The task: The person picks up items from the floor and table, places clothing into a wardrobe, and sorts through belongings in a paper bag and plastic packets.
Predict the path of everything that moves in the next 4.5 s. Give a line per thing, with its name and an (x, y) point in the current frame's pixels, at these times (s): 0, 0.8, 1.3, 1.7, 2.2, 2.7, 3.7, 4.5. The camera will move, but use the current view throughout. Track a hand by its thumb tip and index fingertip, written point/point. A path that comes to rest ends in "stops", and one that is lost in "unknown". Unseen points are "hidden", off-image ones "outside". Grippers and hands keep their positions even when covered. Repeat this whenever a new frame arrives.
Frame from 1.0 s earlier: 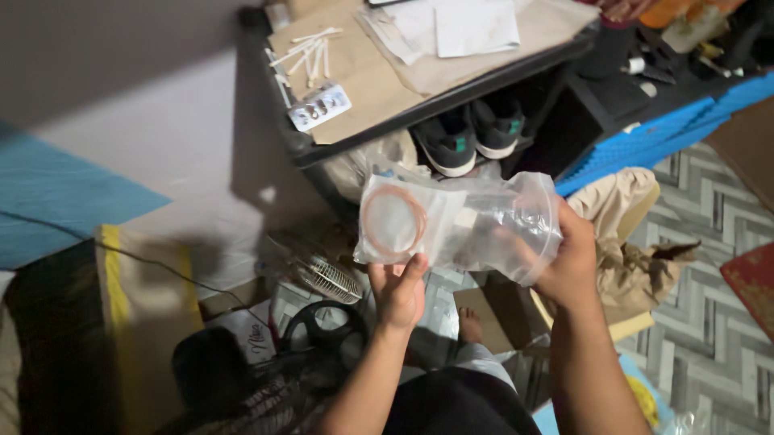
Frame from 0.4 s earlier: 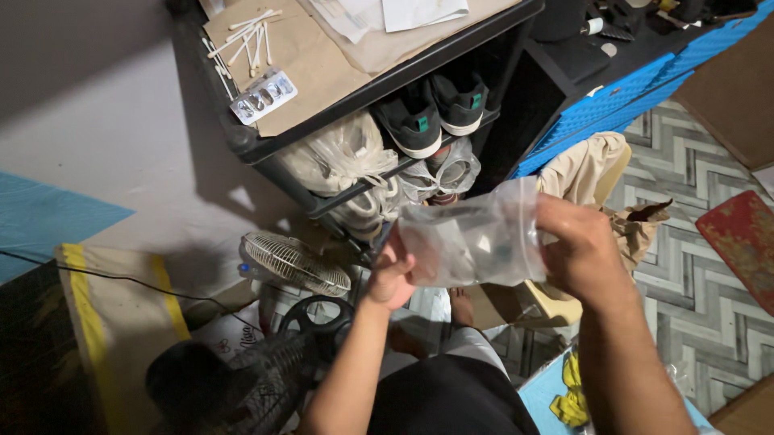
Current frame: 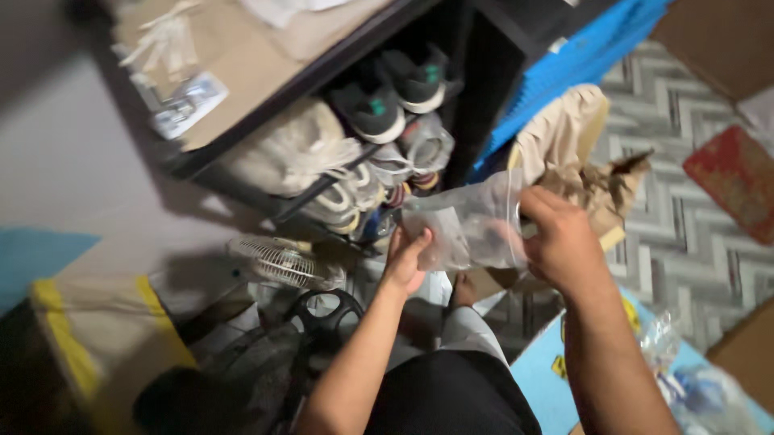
clear zip bag with coiled wire packet: (464, 230) (516, 346) (515, 398) (526, 404) (527, 380) stops
left hand: (430, 234)/(427, 213) (534, 330)/(529, 310) (530, 388)/(533, 356) (526, 385)/(537, 352) (564, 275)/(562, 247) (449, 113)/(418, 56) (315, 65)/(317, 53) (323, 67)/(322, 53)
right hand: (493, 224)/(498, 199) (572, 365)/(572, 368) (547, 425)/(557, 420) outside (642, 275)/(650, 267) (485, 95)/(492, 54) outside outside

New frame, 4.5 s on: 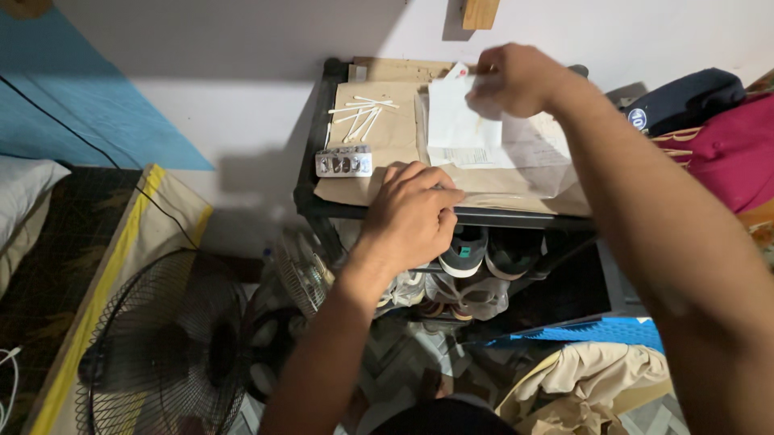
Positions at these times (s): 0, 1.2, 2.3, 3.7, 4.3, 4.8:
large clear plastic sleeve with papers: (502, 151) (520, 167) (584, 259) outside outside outside
small white paper sheet: (464, 116) (560, 94) (622, 223) outside outside outside
small white remote with colored buttons: (458, 74) hidden hidden outside outside outside
left hand: (452, 211)/(459, 201) (458, 128)/(431, 121) (538, 200)/(528, 147) outside outside outside
right hand: (475, 99)/(485, 81) (583, 86)/(570, 102) (627, 202)/(637, 206) outside outside outside

